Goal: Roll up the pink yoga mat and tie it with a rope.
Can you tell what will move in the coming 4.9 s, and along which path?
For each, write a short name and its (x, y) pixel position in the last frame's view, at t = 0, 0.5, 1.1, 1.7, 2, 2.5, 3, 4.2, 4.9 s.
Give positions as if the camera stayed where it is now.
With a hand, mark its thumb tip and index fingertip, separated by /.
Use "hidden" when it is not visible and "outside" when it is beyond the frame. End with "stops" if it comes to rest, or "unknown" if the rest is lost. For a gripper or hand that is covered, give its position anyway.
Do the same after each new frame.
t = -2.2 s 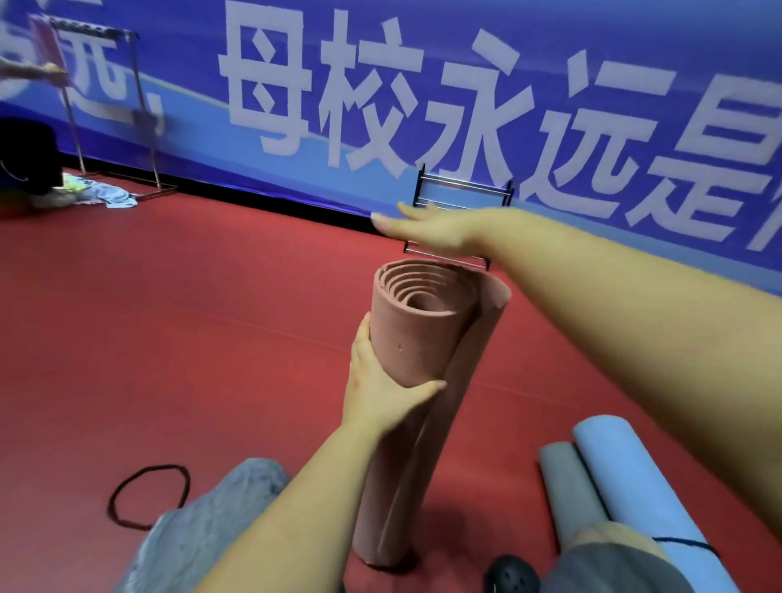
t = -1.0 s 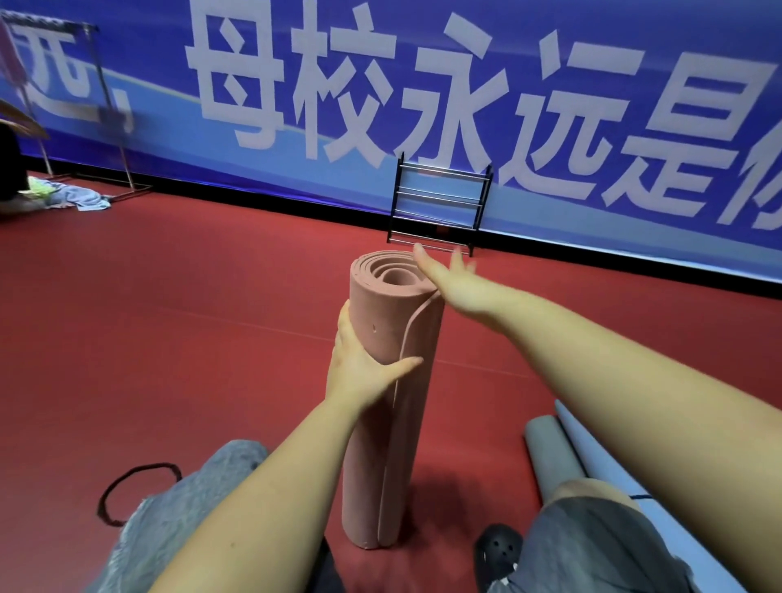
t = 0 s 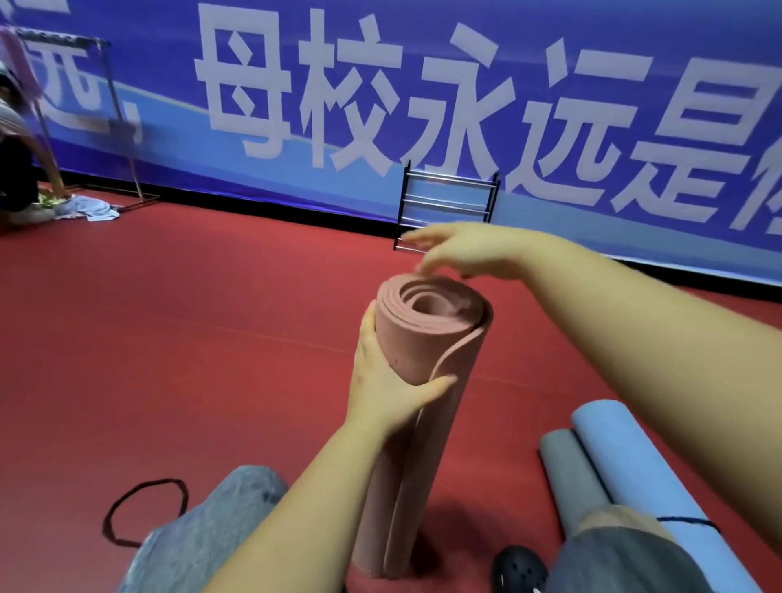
pink yoga mat: (413, 434) (414, 431) (419, 446) (404, 438) (407, 432) (433, 396) (337, 412) (289, 460) (423, 423)
black rope loop: (144, 510) (144, 510) (144, 510) (144, 510) (144, 510) hidden hidden (166, 505) (402, 290)
left hand: (454, 376)/(375, 295) (452, 393)/(378, 307) (455, 392)/(384, 312) (434, 358)/(361, 300) (389, 313)/(369, 296) (341, 239)/(351, 263) (261, 388)/(263, 395) (196, 501)/(191, 501) (425, 296)/(403, 288)
right hand: (415, 273)/(399, 243) (408, 314)/(406, 273) (375, 325)/(382, 275) (406, 345)/(439, 290) (385, 345)/(442, 278) (354, 304)/(380, 241) (256, 414)/(260, 361) (203, 495)/(199, 453) (399, 350)/(446, 302)

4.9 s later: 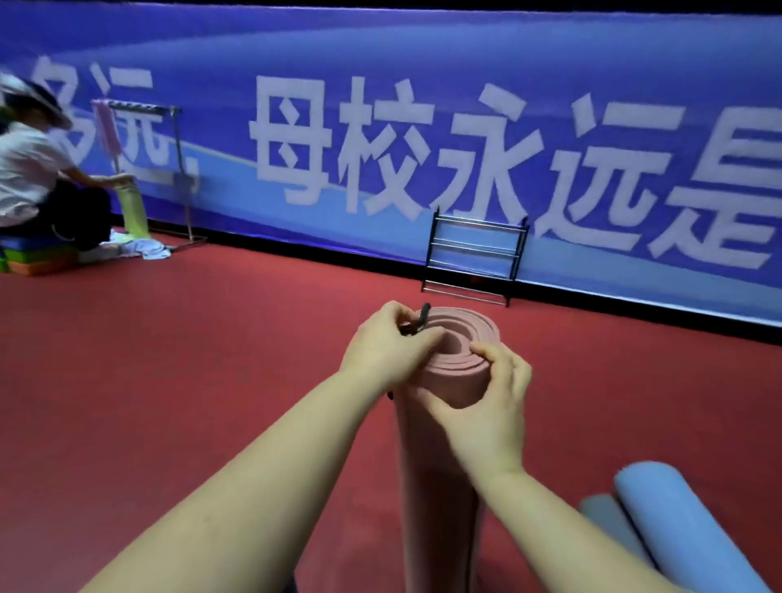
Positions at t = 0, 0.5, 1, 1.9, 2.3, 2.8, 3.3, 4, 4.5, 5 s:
pink yoga mat: (440, 471) (488, 460) (490, 467) (517, 487) (509, 488) (498, 488) (503, 489) (508, 476) (507, 450) (499, 421)
black rope loop: (415, 323) (530, 314) (517, 321) (602, 350) (571, 357) (525, 359) (533, 369) (557, 365) (543, 345) (520, 323)
left hand: (445, 333)/(423, 324) (493, 330)/(501, 324) (543, 372)/(516, 324) (518, 385)/(527, 344) (510, 378)/(514, 350) (477, 371)/(440, 356) (510, 374)/(473, 327) (506, 398)/(492, 337) unknown

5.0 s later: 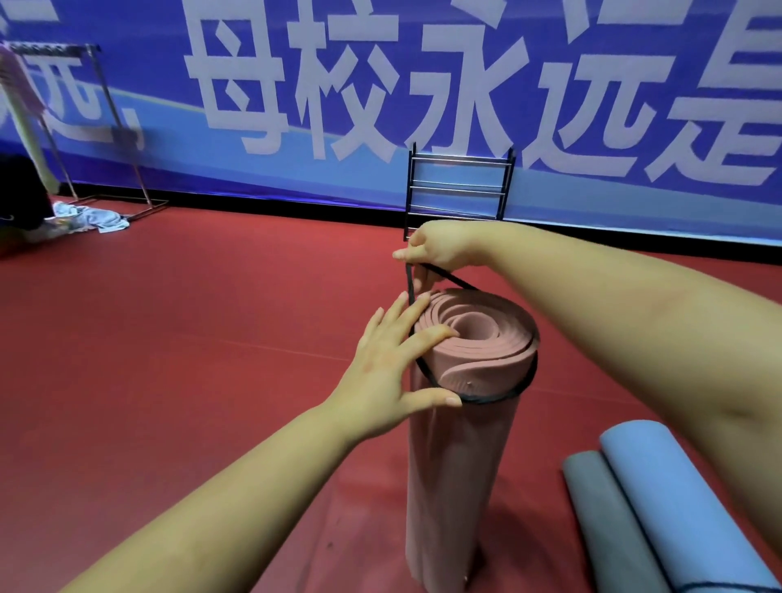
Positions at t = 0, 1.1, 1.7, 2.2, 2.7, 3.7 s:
pink yoga mat: (458, 446) (445, 492) (446, 444) (453, 431) (444, 432) (453, 418)
black rope loop: (467, 355) (446, 400) (448, 423) (451, 438) (443, 455) (449, 490)
left hand: (462, 397)/(456, 326) (390, 364)/(404, 366) (404, 414)/(402, 425) (404, 430)/(411, 441) (401, 403)/(408, 413) (404, 458)/(411, 464)
right hand: (391, 253)/(412, 274) (495, 357)/(500, 372) (503, 429)/(487, 432) (493, 432)/(487, 423) (487, 398)/(480, 430) (487, 450)/(489, 460)

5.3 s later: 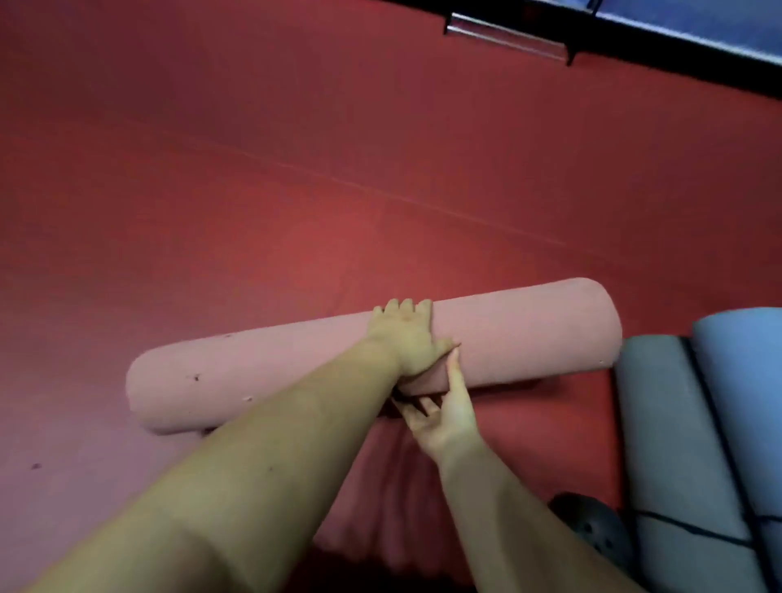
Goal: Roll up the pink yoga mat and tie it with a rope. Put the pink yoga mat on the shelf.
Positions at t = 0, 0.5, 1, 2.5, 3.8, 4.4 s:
pink yoga mat: (379, 355) (371, 377) (368, 391) (454, 309) hidden hidden
black rope loop: (398, 393) (398, 379) (397, 392) (527, 319) hidden hidden
left hand: (457, 335)/(425, 297) (412, 359)/(388, 321) (349, 411)/(333, 334) (353, 386)/(396, 176) unknown

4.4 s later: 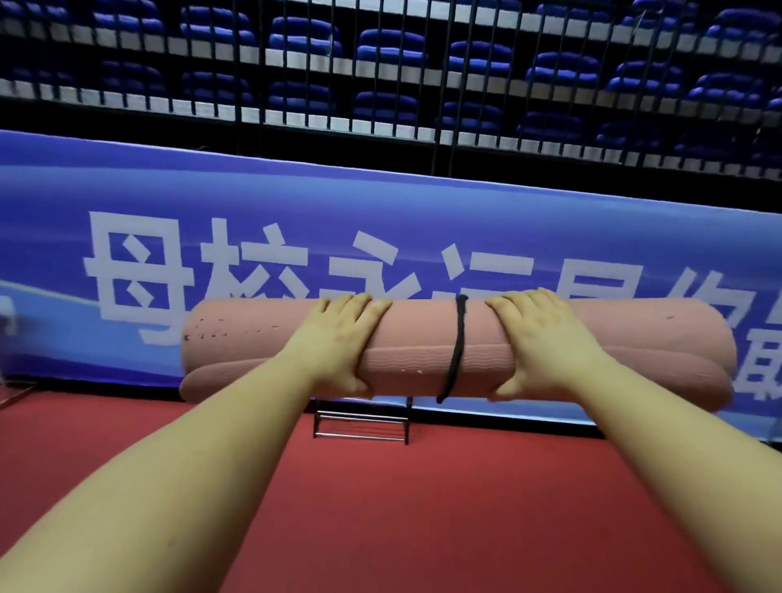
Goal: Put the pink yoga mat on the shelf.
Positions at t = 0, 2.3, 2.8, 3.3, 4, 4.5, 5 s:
pink yoga mat: (455, 350) (468, 317) (484, 339) (478, 394) (462, 422) stops
black rope loop: (458, 348) (470, 316) (488, 339) (483, 393) (465, 421) (462, 420) (459, 421)
left hand: (375, 387)/(391, 294) (451, 324)/(453, 308) (469, 344)/(469, 331) (466, 400)/(467, 384) (448, 428)/(449, 413) (444, 427)/(445, 411) (442, 428)/(443, 412)
right hand: (483, 397)/(481, 298) (476, 321)/(474, 306) unknown

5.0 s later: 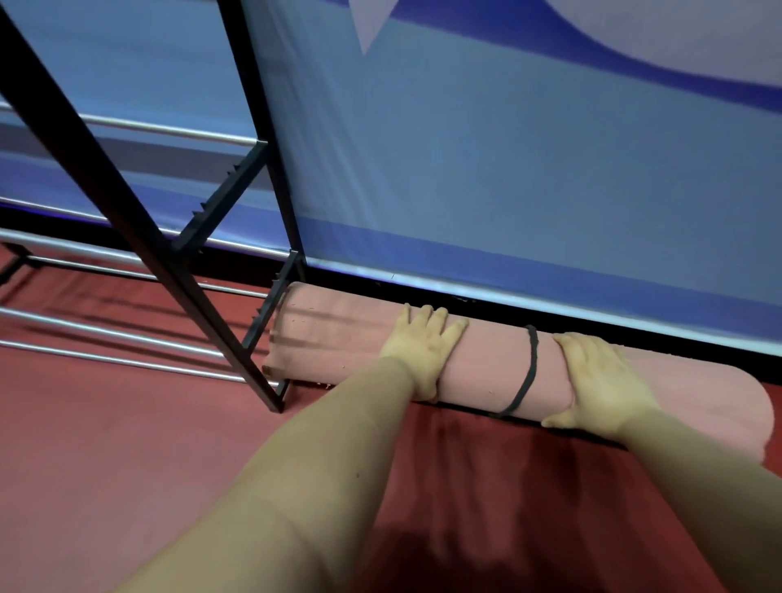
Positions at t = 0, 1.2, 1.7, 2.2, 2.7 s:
pink yoga mat: (511, 369) (373, 350) (371, 342) (336, 333) (270, 324)
black rope loop: (530, 370) (393, 351) hidden hidden hidden
left hand: (435, 389)/(463, 310) (382, 396)/(400, 301) (410, 390)/(430, 314) (358, 368)/(380, 295) (295, 338)/(316, 281)
right hand: (535, 422)/(554, 328) (408, 394)/(428, 316) (462, 413)/(473, 321) (416, 388)/(427, 300) (353, 378)/(364, 293)

